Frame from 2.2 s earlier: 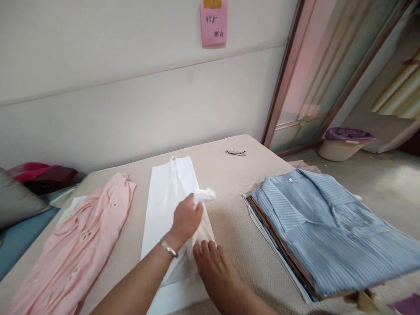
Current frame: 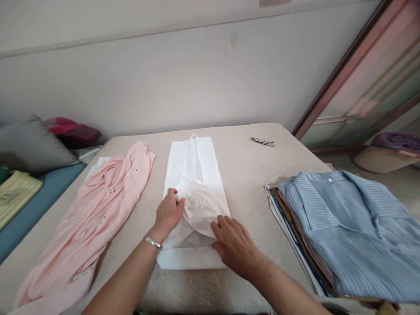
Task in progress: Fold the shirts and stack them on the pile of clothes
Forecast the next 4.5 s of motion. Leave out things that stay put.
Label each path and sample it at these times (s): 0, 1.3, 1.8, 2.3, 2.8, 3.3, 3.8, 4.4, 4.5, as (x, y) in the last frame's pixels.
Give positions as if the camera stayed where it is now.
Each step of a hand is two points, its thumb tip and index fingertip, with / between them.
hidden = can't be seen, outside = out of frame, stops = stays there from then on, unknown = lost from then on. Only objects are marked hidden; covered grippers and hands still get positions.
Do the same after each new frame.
left hand: (181, 198)/(177, 193) (211, 199)/(210, 184) (209, 197)/(207, 179) (206, 195)/(205, 178) (206, 194)/(205, 179) (207, 195)/(206, 180) (208, 195)/(206, 180) (202, 179)/(204, 169) (202, 179)/(204, 170)
right hand: (219, 238)/(216, 233) (227, 225)/(229, 232) (217, 221)/(221, 225) (230, 212)/(229, 219) (232, 213)/(231, 219) (229, 207)/(228, 214) (231, 224)/(235, 227) (200, 198)/(204, 182) (201, 197)/(204, 181)

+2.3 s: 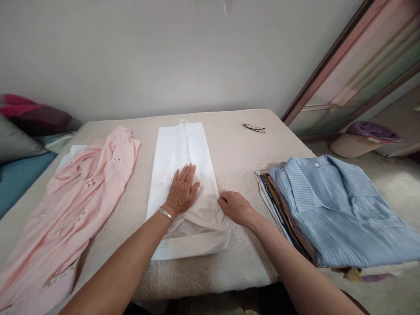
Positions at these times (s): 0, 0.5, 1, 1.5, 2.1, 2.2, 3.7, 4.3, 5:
white collared shirt: (186, 186) (186, 186) (186, 185) (186, 186) (184, 188) (185, 190) (182, 215) (184, 194) (184, 191)
left hand: (197, 184)/(196, 167) (197, 183)/(196, 167) (198, 184)/(197, 168) (199, 184)/(197, 169) (193, 167)/(195, 157) (193, 168)/(195, 158) (133, 196)/(137, 203) (160, 185)/(162, 183) (156, 171)/(157, 170)
right hand: (221, 200)/(220, 206) (223, 200)/(222, 206) (220, 194)/(219, 201) (223, 211)/(227, 213) (191, 187)/(194, 171) (192, 186)/(194, 170) (221, 194)/(224, 204) (205, 170)/(208, 170) (205, 168)/(209, 173)

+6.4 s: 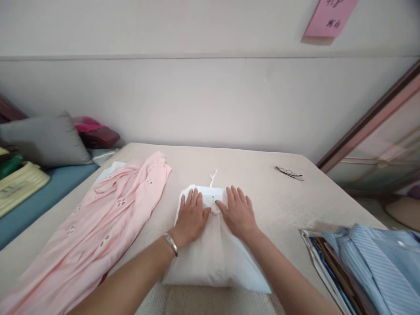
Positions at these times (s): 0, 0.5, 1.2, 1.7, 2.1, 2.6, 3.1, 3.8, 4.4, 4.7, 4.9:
white collared shirt: (214, 236) (213, 237) (217, 239) (215, 250) (217, 275) (216, 273) (216, 272) (215, 270) (215, 270) (219, 272) (215, 265)
left hand: (205, 206)/(200, 192) (173, 238)/(168, 233) (177, 253)/(171, 257) (172, 278)/(172, 270) (181, 254)/(171, 255) (179, 245)/(174, 250) (181, 238)/(177, 247) (185, 218)/(178, 224) (180, 222)/(177, 227) (194, 225)/(188, 209) (208, 239)/(198, 217)
right hand: (220, 199)/(228, 189) (269, 243)/(268, 248) (267, 263)/(264, 272) (265, 286)/(265, 292) (259, 273)/(270, 291) (257, 252)/(262, 267) (256, 254)/(255, 257) (251, 234)/(255, 241) (250, 231)/(254, 234) (245, 233)/(252, 218) (222, 252)/(237, 227)

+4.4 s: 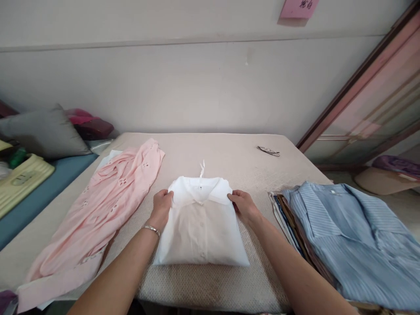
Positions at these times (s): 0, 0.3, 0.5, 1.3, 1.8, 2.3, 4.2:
white collared shirt: (201, 221) (203, 221) (202, 219) (201, 223) (201, 222) (218, 245) (357, 233)
left hand: (173, 192)/(172, 197) (184, 192)/(179, 182) (197, 203)/(189, 189) (197, 232)/(192, 211) (174, 211)/(169, 211) (198, 223)/(192, 208) (323, 216)/(297, 197)
right hand: (227, 193)/(231, 196) (223, 194)/(230, 185) (206, 210)/(220, 193) (213, 238)/(221, 212) (225, 218)/(230, 216) (255, 215)/(253, 211) outside

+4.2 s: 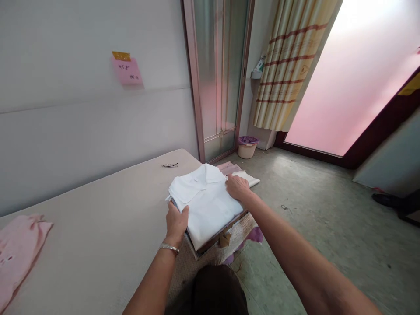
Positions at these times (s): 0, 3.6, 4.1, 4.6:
right hand: (228, 180)/(230, 179) (189, 302)/(193, 283) stops

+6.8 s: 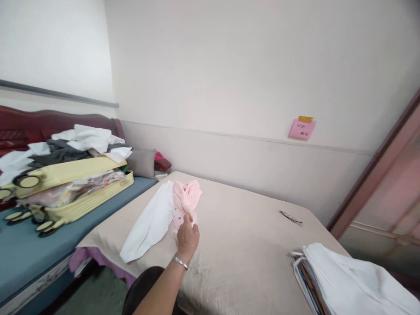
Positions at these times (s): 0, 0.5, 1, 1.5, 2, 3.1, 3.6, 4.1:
pink eyelet shirt: (185, 203) (211, 216) (224, 214) (230, 220) (225, 229) (229, 226) stops
left hand: (192, 225)/(192, 221) (228, 260)/(235, 261) (227, 260)/(229, 262) (229, 280)/(235, 285) (221, 239)/(218, 239) (207, 232)/(207, 219) (207, 235)/(212, 235) (213, 227)/(210, 227)

